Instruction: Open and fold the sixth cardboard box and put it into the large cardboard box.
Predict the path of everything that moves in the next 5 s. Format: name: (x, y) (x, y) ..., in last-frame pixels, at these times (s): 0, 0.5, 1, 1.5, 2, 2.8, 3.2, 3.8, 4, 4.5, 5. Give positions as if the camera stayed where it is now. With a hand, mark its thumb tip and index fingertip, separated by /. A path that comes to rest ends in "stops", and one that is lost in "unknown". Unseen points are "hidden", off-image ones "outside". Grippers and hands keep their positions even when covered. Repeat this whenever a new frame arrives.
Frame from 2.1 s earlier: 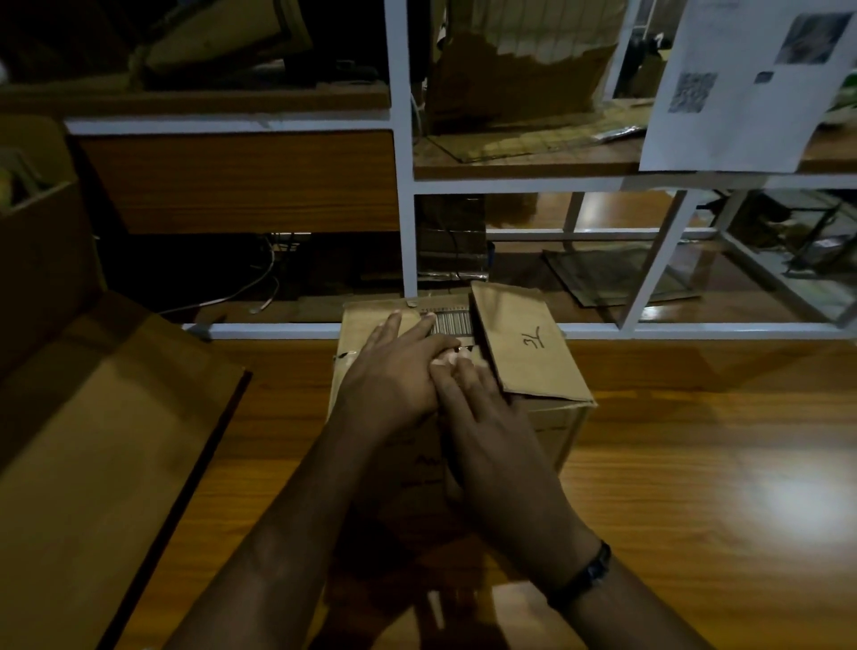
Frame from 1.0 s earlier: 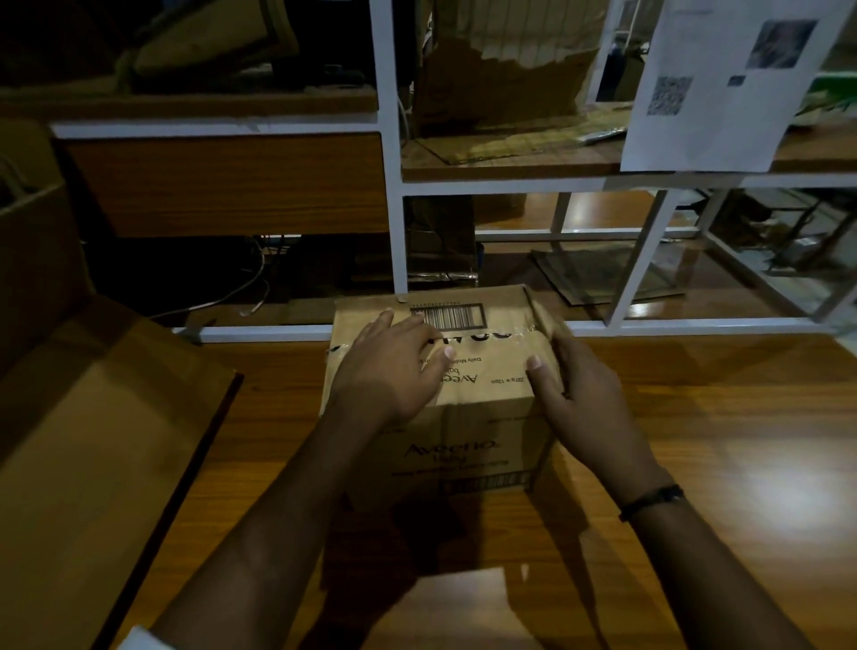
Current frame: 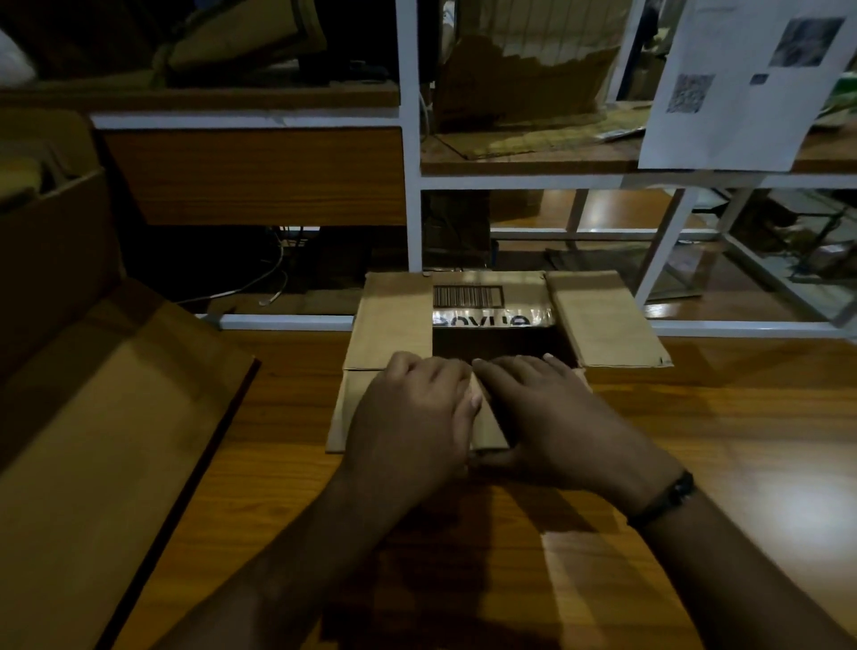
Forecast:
small brown Aveeno cardboard box: (469, 375) (468, 375) (463, 372) (459, 373) (459, 370) (464, 361) (462, 358) (460, 355) (462, 358) (465, 358) (445, 363)
left hand: (476, 395)/(467, 372) (470, 424)/(453, 361) (447, 379)/(420, 339) (385, 337)/(306, 338) (379, 337)/(332, 348) (403, 288)/(401, 245) (397, 288)/(397, 270) (391, 272)/(395, 269) (383, 270)/(395, 268) (373, 271)/(385, 260) (368, 274)/(381, 257)
right hand: (464, 458)/(465, 349) (474, 413)/(483, 370) (465, 409)/(482, 370) (464, 413)/(483, 370) (458, 403)/(481, 373) (460, 402)/(482, 375) (465, 375)/(480, 376) (518, 295)/(518, 259) (515, 276)/(516, 263) (542, 267)/(543, 260) (449, 373)/(479, 362)

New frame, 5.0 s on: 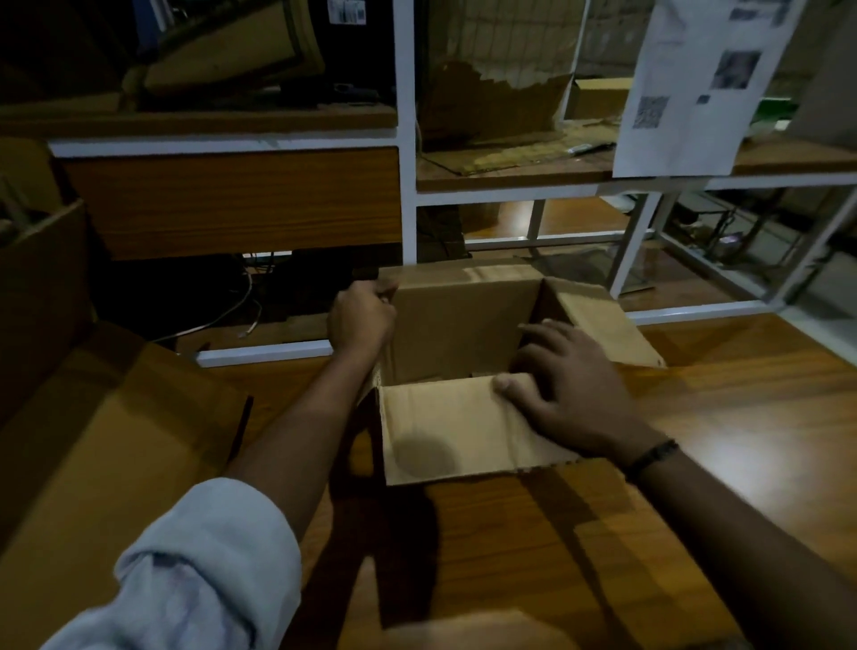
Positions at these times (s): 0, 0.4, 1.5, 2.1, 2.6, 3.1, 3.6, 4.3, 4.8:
small brown Aveeno cardboard box: (475, 371) (476, 371) (496, 381) (511, 419) (472, 351) outside hidden hidden outside
left hand: (380, 293)/(389, 274) (364, 345)/(374, 328) (435, 450)/(406, 392) (480, 489)/(422, 365) (425, 464)/(337, 232) unknown
right hand: (498, 379)/(512, 365) (483, 404)/(506, 360) (552, 424)/(577, 360) (549, 444)/(549, 359) (525, 380)/(533, 260) (212, 110)/outside unknown

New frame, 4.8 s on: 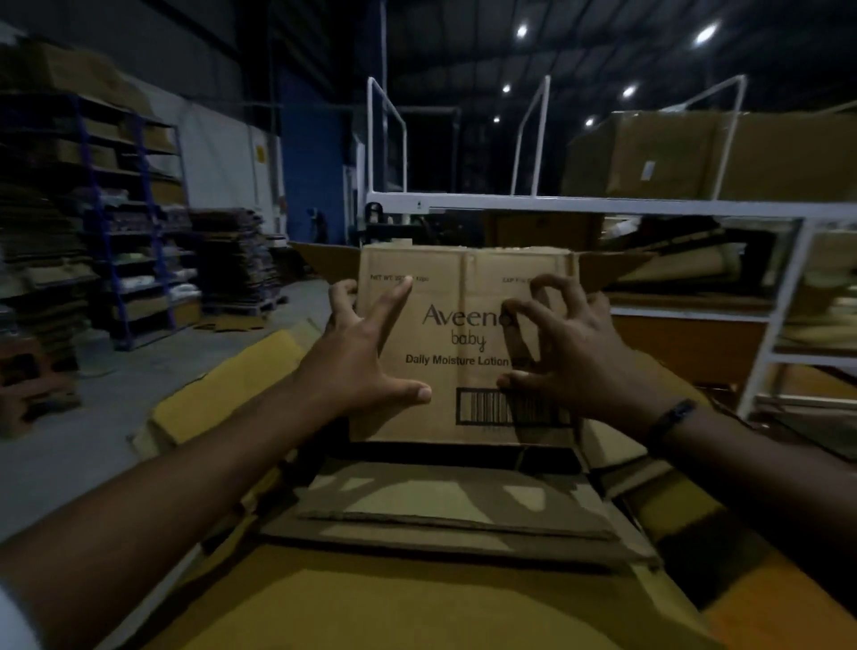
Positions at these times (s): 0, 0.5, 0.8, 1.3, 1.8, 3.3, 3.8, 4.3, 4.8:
small brown Aveeno cardboard box: (466, 348) (466, 368) (470, 368) (469, 366) (467, 371) (476, 378) (459, 404) (460, 431) (457, 432)
left hand: (429, 392)/(405, 275) (429, 413)/(408, 305) (426, 422)/(398, 317) (424, 424)/(384, 329) (418, 438)/(379, 349) (405, 337)/(392, 342) (403, 384)/(374, 397) (408, 425)/(378, 425) (409, 427)/(379, 430)
right hand: (503, 379)/(507, 298) (512, 428)/(547, 313) (513, 453)/(586, 352) (508, 444)/(557, 379) (517, 448)/(553, 402) (533, 357)/(543, 380) (516, 390)/(534, 404) (507, 429)/(524, 434) (501, 424)/(530, 454)

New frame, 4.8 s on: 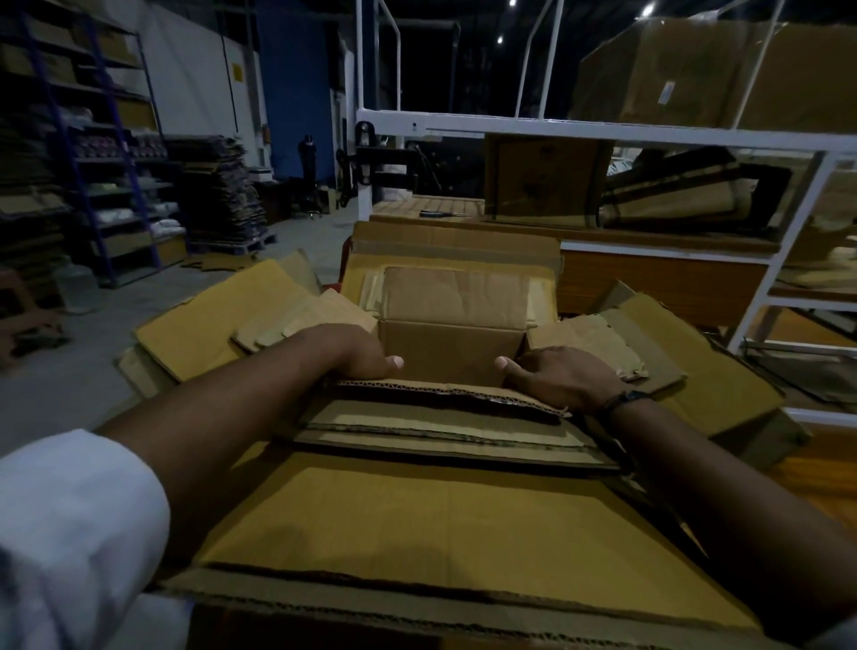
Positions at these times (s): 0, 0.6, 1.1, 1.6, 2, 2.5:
left hand: (402, 359)/(371, 363) (423, 375)/(391, 371) (431, 378)/(391, 364) (422, 320)/(399, 288) (433, 344)/(423, 308) (433, 330)/(421, 300)
right hand: (494, 356)/(521, 386) (496, 376)/(506, 383) (429, 393)/(453, 394) (452, 317)/(468, 288) (445, 352)/(466, 309) (470, 317)/(483, 299)

